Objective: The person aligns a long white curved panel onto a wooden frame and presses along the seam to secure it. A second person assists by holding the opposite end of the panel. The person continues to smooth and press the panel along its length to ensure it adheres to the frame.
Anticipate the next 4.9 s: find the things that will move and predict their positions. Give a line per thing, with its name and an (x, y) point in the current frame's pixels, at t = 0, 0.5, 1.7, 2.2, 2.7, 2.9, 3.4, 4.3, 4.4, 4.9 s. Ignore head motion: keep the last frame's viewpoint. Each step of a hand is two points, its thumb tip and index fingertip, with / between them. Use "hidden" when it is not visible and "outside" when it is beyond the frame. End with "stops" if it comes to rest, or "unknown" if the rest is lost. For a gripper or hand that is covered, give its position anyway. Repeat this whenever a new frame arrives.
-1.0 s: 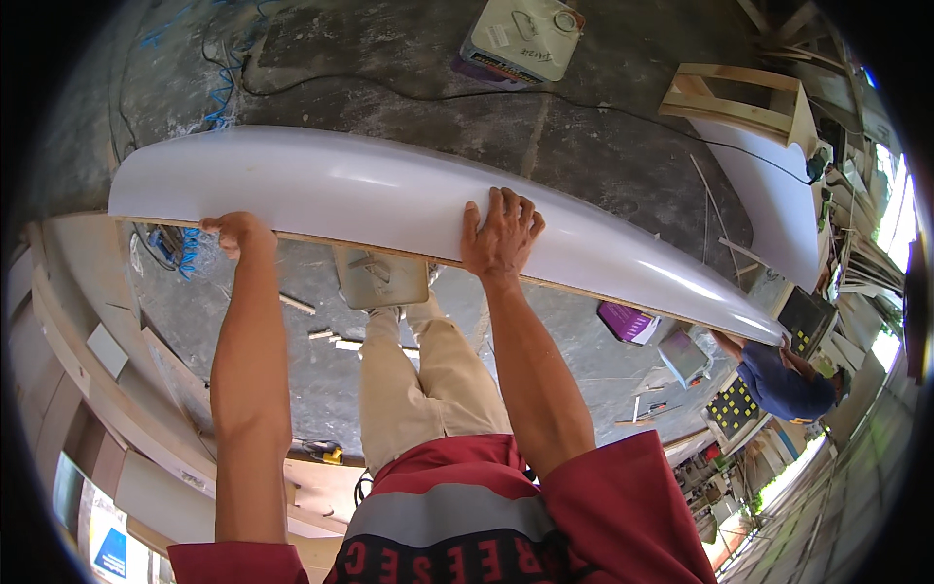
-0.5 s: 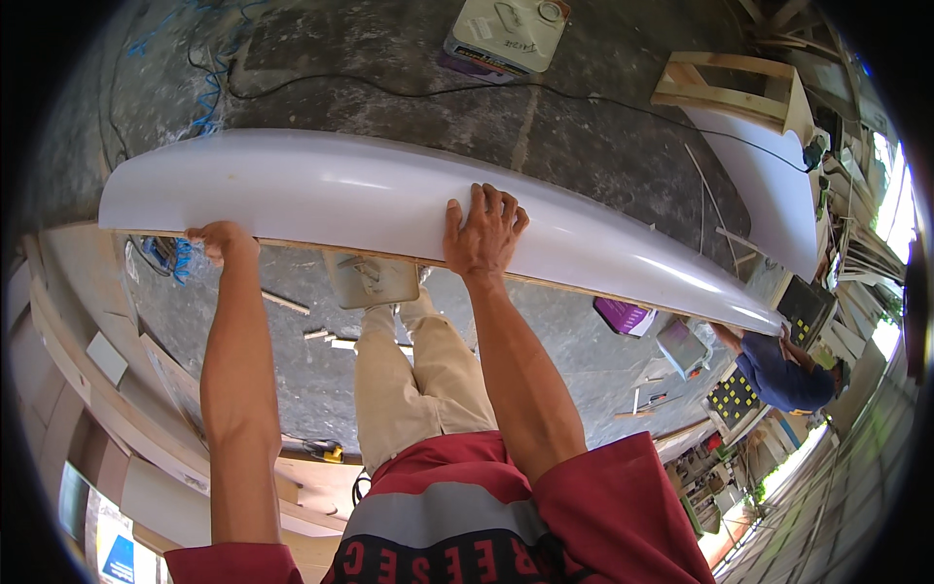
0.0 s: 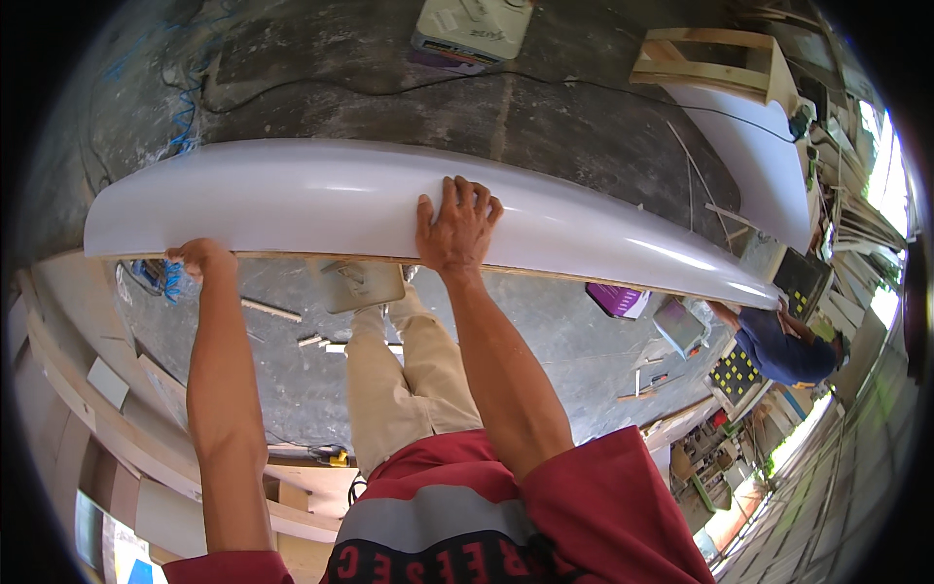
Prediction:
long white curved panel with wooden backing: (438, 207) (518, 217) (564, 218) (565, 217) (580, 230) (584, 242) (589, 370) (547, 480) stops
left hand: (186, 242)/(181, 264) (164, 258)/(194, 259) (168, 253)/(195, 255) (169, 257)/(197, 255) (168, 246)/(194, 245) (168, 235)/(190, 241) (177, 222)/(210, 216) (233, 254)/(229, 260) (235, 266)/(232, 270) (250, 365)/(254, 373)
right hand: (425, 202)/(449, 184) (415, 201)/(443, 181) (416, 202)/(440, 185) (414, 202)/(439, 186) (413, 198)/(437, 183) (414, 192)/(437, 182) (405, 215)/(445, 193) (409, 404)/(407, 405) (427, 394)/(425, 393) (450, 373)/(448, 374)

